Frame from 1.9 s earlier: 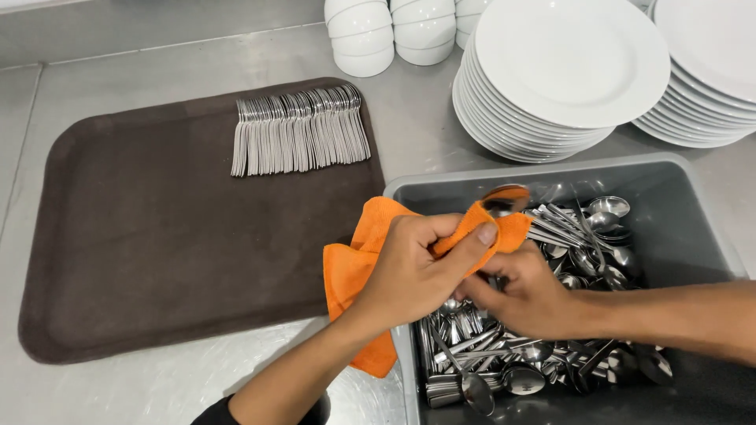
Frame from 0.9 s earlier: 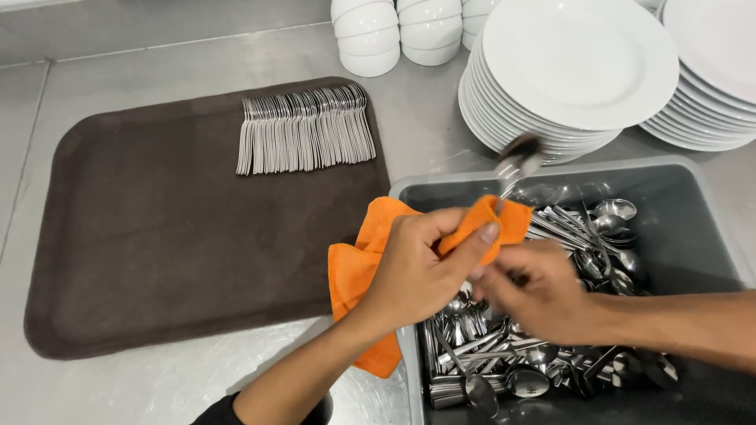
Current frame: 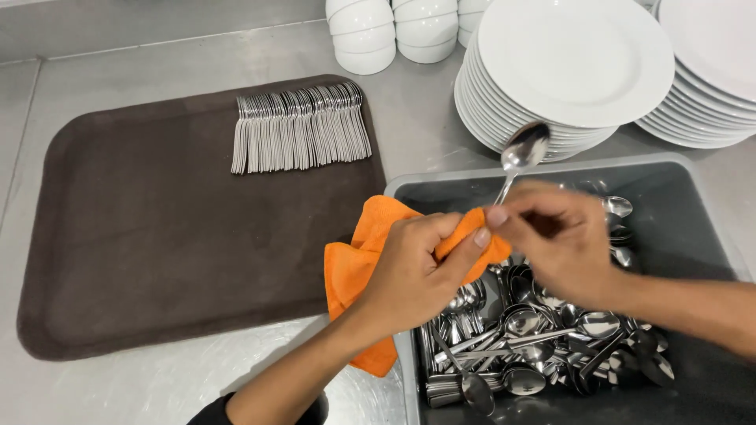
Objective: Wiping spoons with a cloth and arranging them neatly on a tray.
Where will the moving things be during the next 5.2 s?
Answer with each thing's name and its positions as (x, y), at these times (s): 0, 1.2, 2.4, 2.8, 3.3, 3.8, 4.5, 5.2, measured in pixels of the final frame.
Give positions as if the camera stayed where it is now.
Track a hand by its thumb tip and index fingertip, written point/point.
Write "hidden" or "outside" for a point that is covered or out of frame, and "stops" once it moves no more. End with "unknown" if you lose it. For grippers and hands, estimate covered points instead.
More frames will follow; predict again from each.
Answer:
orange cloth: (373, 251) (378, 259) (383, 263) (380, 263) stops
steel spoon: (501, 201) (213, 103) (228, 139) (225, 155) (224, 148) (227, 147) (227, 145) (228, 138)
left hand: (489, 231)/(436, 263) (501, 325)/(500, 320) (503, 330)/(503, 325) (501, 332)/(495, 325) (494, 332)/(497, 330) (490, 333)/(496, 332) (491, 333)/(496, 330) (481, 327)/(483, 322)
right hand: (496, 213)/(490, 220) (222, 105)/(239, 123) (234, 136)/(255, 142) (220, 143)/(237, 141) (231, 140)/(236, 141) (236, 132)/(234, 140) (232, 130)/(233, 140) (246, 78)/(200, 81)

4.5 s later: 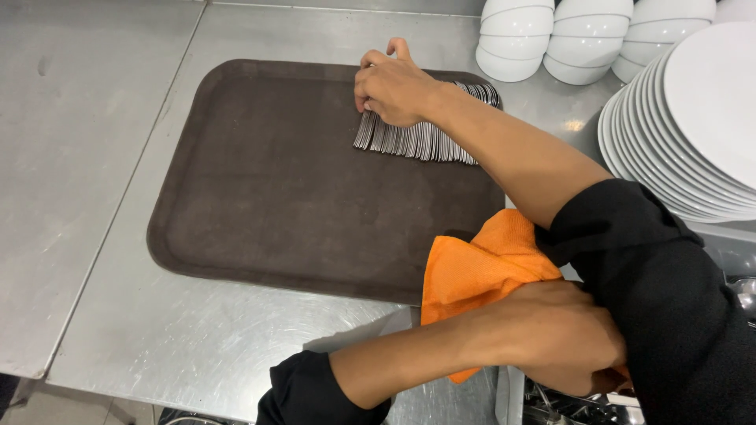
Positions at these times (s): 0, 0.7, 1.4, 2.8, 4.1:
orange cloth: (489, 269) (490, 268) (527, 267) (598, 267) (576, 273)
steel spoon: hidden hidden hidden outside (617, 254)
left hand: (619, 382)/(613, 379) (605, 371)/(598, 366) (650, 248)/(616, 278) (603, 208)/(569, 252) (595, 211)/(586, 220)
right hand: (368, 104)/(364, 114) (403, 58)/(362, 52) (676, 190)/(730, 214) outside (628, 272)/(614, 276)

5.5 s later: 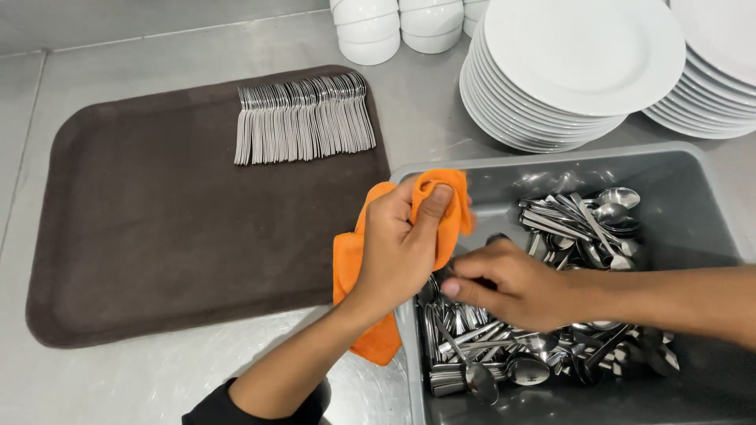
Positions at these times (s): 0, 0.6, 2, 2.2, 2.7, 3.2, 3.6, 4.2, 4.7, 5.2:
orange cloth: (439, 230) (436, 226) (442, 228) (433, 224) (378, 234) (378, 237) (376, 237) (373, 237) (369, 238) (375, 237)
steel spoon: (446, 262) (448, 258) (445, 272) (450, 259) (467, 224) (481, 212) (478, 207) (491, 167) (496, 179) (499, 188)
left hand: (454, 176)/(463, 208) (432, 172)/(447, 214) (443, 183)/(453, 232) (431, 174)/(446, 187) (473, 200)/(448, 243) (484, 210)/(460, 253) (484, 207)/(459, 253) (490, 206)/(480, 250) (493, 211)/(474, 254) (493, 218)/(440, 244)
right hand: (445, 281)/(473, 303) (447, 295)/(475, 307) (451, 305)/(478, 317) (451, 292)/(482, 311) (456, 283)/(478, 304) (457, 260)/(460, 277) (454, 261)/(464, 284) (474, 236)/(480, 262) (465, 242)/(474, 269) (492, 196)/(491, 205)

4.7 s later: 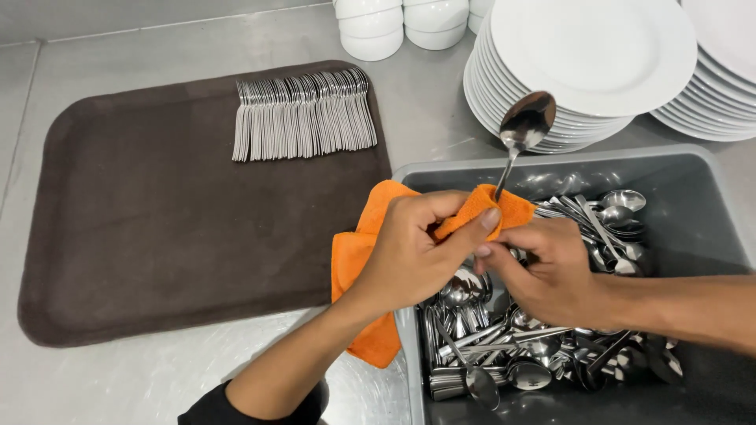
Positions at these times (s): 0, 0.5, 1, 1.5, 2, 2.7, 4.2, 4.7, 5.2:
orange cloth: (371, 238) (377, 238) (375, 238) (372, 241) (358, 252) (362, 248) (363, 251) (385, 243) (386, 249)
steel spoon: (502, 179) (505, 189) (529, 180) (584, 91) (552, 122) (545, 145) (526, 109) (223, 96) (230, 128)
left hand: (499, 213)/(479, 257) (498, 220)/(443, 245) (490, 210)/(448, 243) (497, 220)/(451, 249) (467, 189)/(444, 231) (484, 204)/(462, 236) (508, 235)/(490, 248) (490, 282)/(495, 291) (499, 277)/(482, 300)
right hand: (469, 243)/(478, 271) (498, 197)/(496, 206) (515, 188)/(512, 198) (580, 93)/(569, 112) (560, 115)/(550, 131) (546, 149)/(544, 165) (517, 110)/(522, 126) (233, 96)/(243, 108) (239, 118)/(250, 124)

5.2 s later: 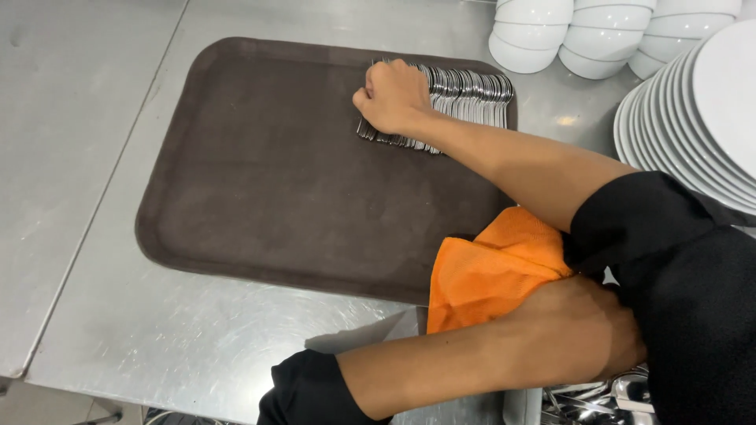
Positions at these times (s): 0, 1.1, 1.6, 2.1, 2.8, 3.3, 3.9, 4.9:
orange cloth: (494, 268) (494, 266) (495, 267) (493, 266) (494, 265) (511, 269) (530, 272) (650, 262)
steel spoon: (365, 104) (370, 105) (370, 107) (370, 105) (380, 101) hidden hidden hidden
left hand: (623, 337)/(598, 355) (608, 337)/(595, 353) (610, 336)/(593, 354) (617, 335)/(594, 353) (612, 324)/(616, 334) (622, 294)/(652, 268) (650, 289)/(637, 278) (655, 236)/(648, 257)
right hand: (373, 95)/(383, 104) (380, 60)/(362, 53) (370, 113)/(369, 105) (368, 111)/(370, 105) (414, 12)/(454, 18) (694, 274)/(725, 282) (608, 362)/(614, 326) (642, 280)/(622, 245)

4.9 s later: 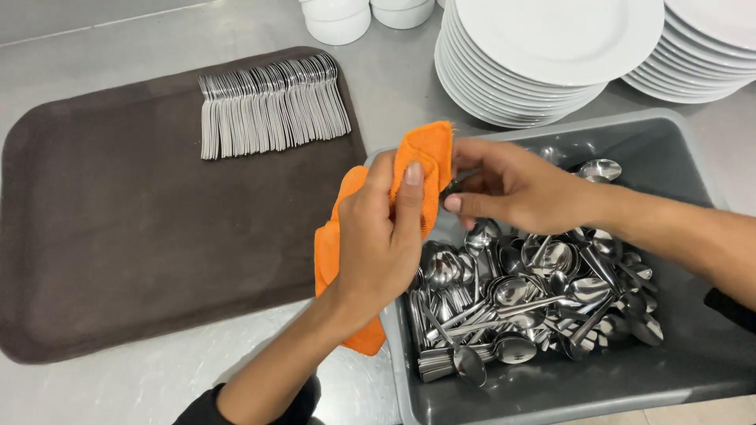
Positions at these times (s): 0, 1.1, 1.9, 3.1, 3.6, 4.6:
orange cloth: (419, 189) (420, 202) (428, 206) (403, 204) stops
steel spoon: (455, 187) (490, 154) (468, 179) (430, 225) (425, 225) (425, 236)
left hand: (405, 166)/(425, 184) (399, 158)/(423, 137) (439, 175)/(430, 157) (394, 156)/(383, 188) (386, 155)/(394, 184) (380, 153)/(394, 187)
right hand: (448, 203)/(424, 178) (466, 160)/(511, 133) (464, 187)/(500, 166) (430, 236)/(454, 267) (422, 244)/(442, 269) (422, 253)/(457, 278)

